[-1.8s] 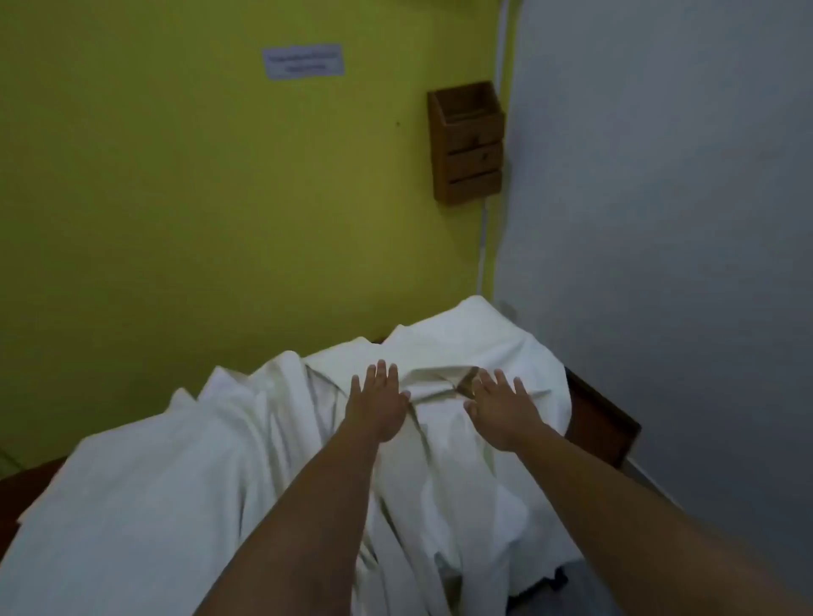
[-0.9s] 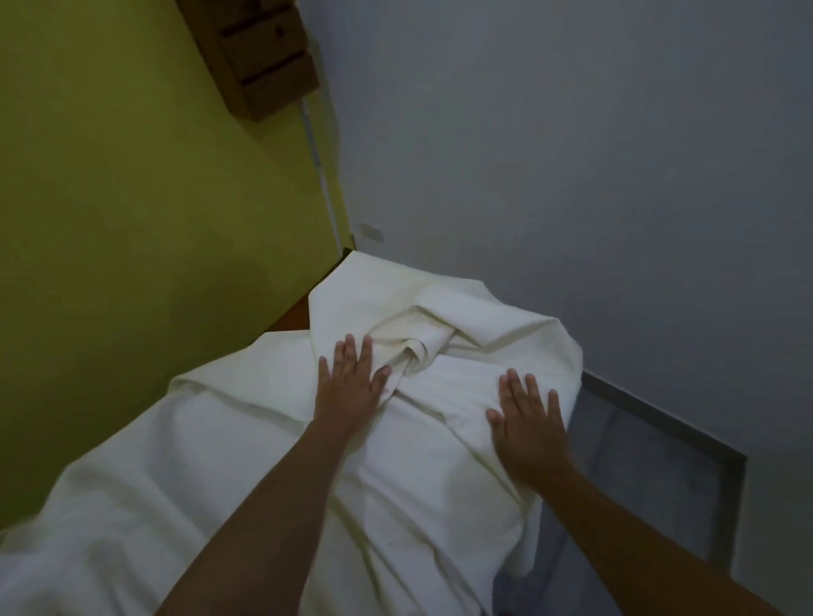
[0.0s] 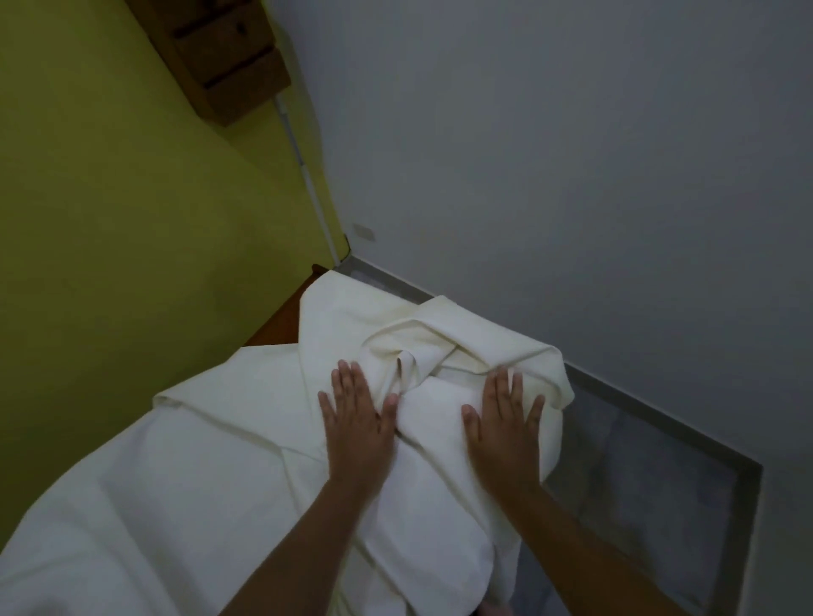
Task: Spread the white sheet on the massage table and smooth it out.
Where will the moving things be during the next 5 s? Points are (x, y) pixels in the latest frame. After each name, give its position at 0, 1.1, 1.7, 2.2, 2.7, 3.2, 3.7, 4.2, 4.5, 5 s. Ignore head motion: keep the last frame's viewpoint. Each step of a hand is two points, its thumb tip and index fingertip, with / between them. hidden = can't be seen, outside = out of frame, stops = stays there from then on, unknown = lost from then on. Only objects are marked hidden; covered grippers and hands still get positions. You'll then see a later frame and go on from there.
white sheet: (292, 464) (313, 368) (330, 361) (318, 380) (333, 406) (344, 441) (385, 453) (476, 362) (476, 362) (396, 329)
left hand: (390, 395)/(354, 364) (357, 306)/(332, 284) (378, 292)/(355, 266) (408, 326)/(391, 302) (434, 350)/(419, 320) (434, 377)/(405, 350) (516, 386)/(490, 351) (547, 315)/(516, 296) (477, 300)/(443, 291) (396, 281)/(362, 277)
right hand: (468, 402)/(493, 376) (382, 355)/(403, 340) (424, 377)/(445, 352) (545, 410)/(560, 388) (498, 395)/(512, 368) (497, 365)/(507, 336) (596, 387)/(598, 366) (623, 320)/(613, 302) (556, 278)/(544, 264) (451, 261)/(439, 253)

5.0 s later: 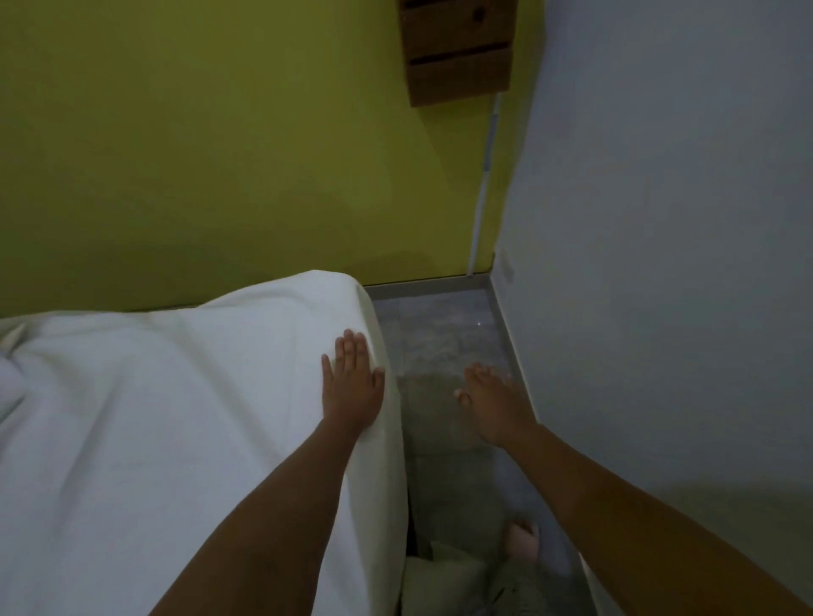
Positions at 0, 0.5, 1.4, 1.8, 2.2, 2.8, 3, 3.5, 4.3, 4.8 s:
white sheet: (191, 445) (223, 369) (233, 329) (243, 297) (236, 314) (200, 319) (203, 307) outside outside outside
left hand: (377, 363)/(355, 333) (366, 311)/(341, 293) (367, 301)/(343, 287) (360, 298)/(341, 284) (356, 271)/(328, 265) (332, 258)/(317, 248) (321, 243)/(306, 238) (274, 259)/(250, 267) (95, 277)/(61, 291) outside
right hand: (458, 388)/(466, 366) (390, 311)/(385, 290) (360, 287)/(356, 284) (381, 230)/(370, 231) (394, 276)/(379, 277) (388, 252)/(377, 254) (385, 239)/(377, 245) (335, 235)/(326, 243) (144, 239)/(125, 245) (1, 284)/outside

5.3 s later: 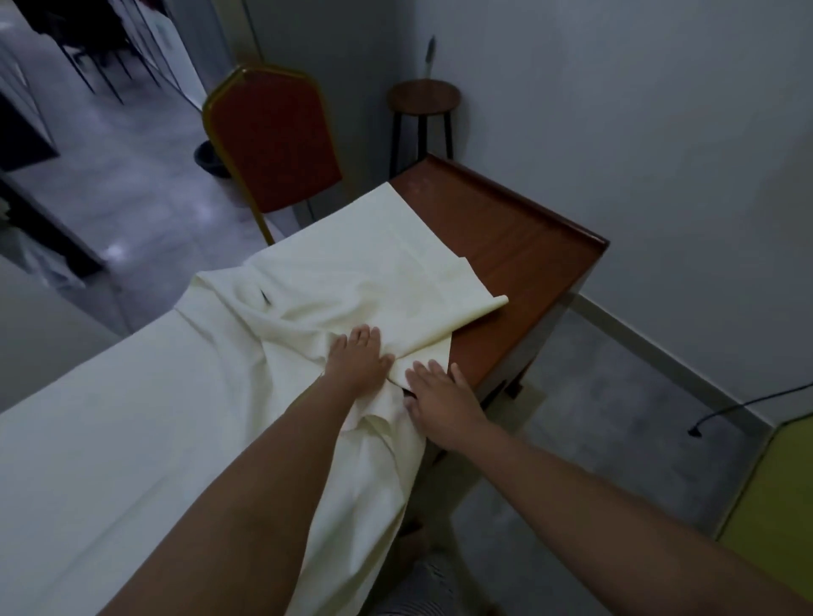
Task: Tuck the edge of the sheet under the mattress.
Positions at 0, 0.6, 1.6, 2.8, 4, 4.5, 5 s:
white sheet: (241, 394) (281, 349) (376, 311) (424, 294) (426, 239) (457, 260) (462, 233)
left hand: (389, 352)/(373, 324) (436, 272)/(418, 253) (524, 220)/(503, 208) (443, 156)/(418, 155) (505, 175)/(488, 164) (546, 198)/(525, 186) (501, 172)/(480, 162)
right hand: (406, 391)/(407, 362) (532, 296)/(508, 279) (566, 236)/(572, 222) (554, 214)/(556, 217) (585, 211)/(573, 236) (638, 233)/(628, 231) (580, 174)/(567, 170)

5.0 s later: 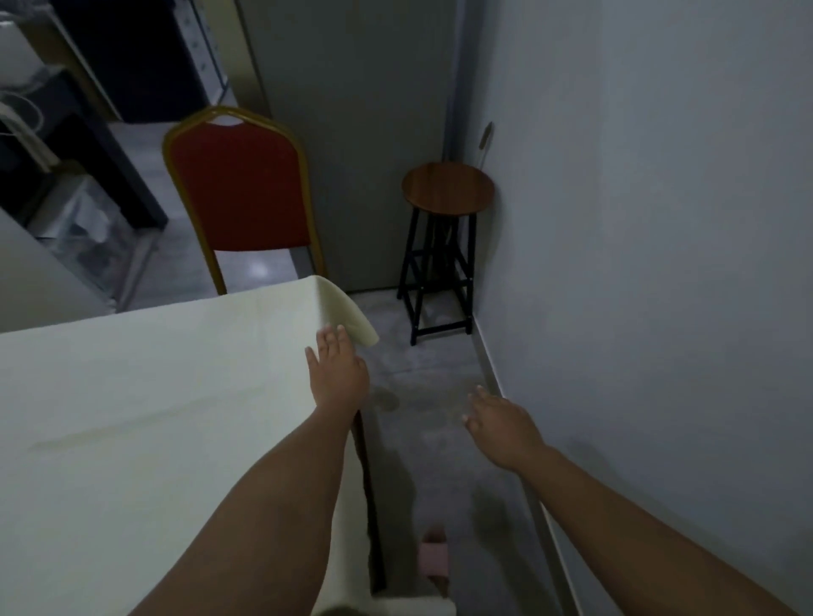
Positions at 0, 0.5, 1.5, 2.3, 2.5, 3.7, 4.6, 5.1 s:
white sheet: (171, 438) (129, 432) (168, 395) (186, 402) (207, 401) (209, 387) (213, 402) (197, 405)
left hand: (351, 355)/(336, 327) (308, 290)/(282, 283) (300, 288)/(272, 290) (309, 281)/(283, 282) (312, 290)/(289, 287) (312, 286)/(280, 284) (300, 279)/(281, 276) (291, 270)/(275, 266)
right hand: (465, 413)/(469, 390) (386, 325)/(390, 327) (359, 297)/(358, 293) (392, 300)/(395, 306) (411, 339)/(422, 339) (385, 319)/(387, 328) (414, 373)/(391, 365) (347, 315)/(331, 302)

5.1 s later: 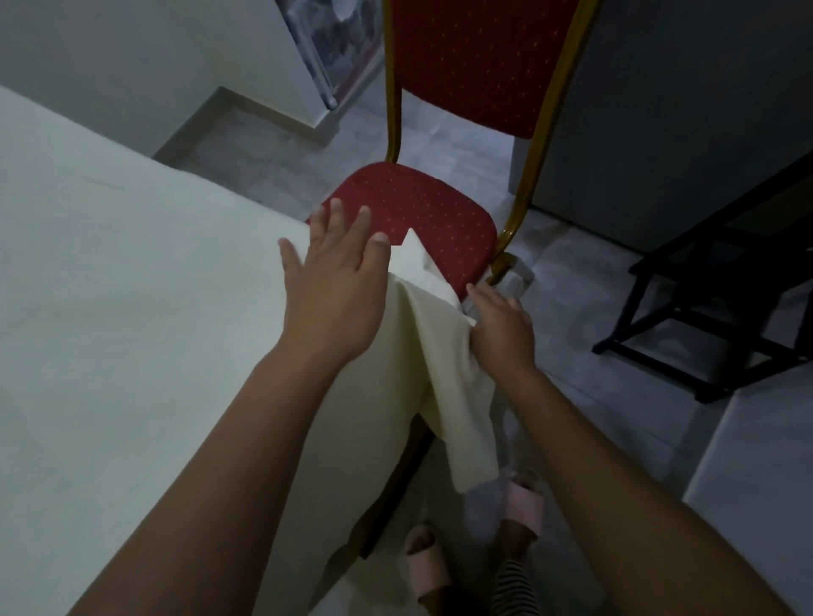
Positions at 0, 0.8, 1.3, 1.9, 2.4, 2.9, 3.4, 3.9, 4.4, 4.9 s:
white sheet: (178, 349) (169, 332) (170, 354) (224, 416) (170, 400) (110, 401) (116, 405) (114, 404) (117, 406) (110, 404)
left hand: (372, 234)/(365, 199) (384, 229)/(370, 196) (380, 228)/(372, 205) (368, 241)/(367, 215) (387, 282)/(371, 240) (375, 300)/(362, 249) (375, 299)/(364, 251) stops
right hand: (482, 320)/(475, 279) (446, 304)/(439, 296) (439, 405)/(440, 371) (484, 488)/(484, 458) (433, 386)/(466, 339) (473, 355)/(466, 345) (465, 370)/(449, 321) (515, 300)/(512, 310) (493, 352)/(480, 345) (485, 350)/(486, 356)

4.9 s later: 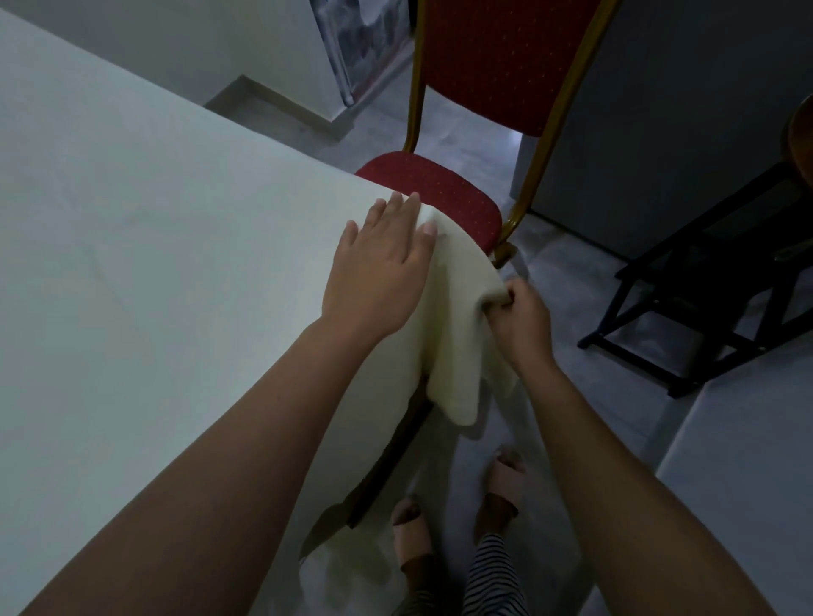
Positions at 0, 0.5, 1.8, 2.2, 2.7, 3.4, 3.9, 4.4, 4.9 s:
white sheet: (184, 298) (195, 300) (204, 303) (206, 297) (200, 300) (209, 297) (207, 299) (224, 302) (228, 300)
right hand: (494, 301)/(495, 306) (527, 305)/(514, 296) (505, 374)/(506, 371) (540, 376)/(538, 354) (481, 291)/(489, 297) (470, 270)/(461, 263) (454, 293)/(454, 271) (432, 310)/(428, 314) (445, 286)/(459, 255)

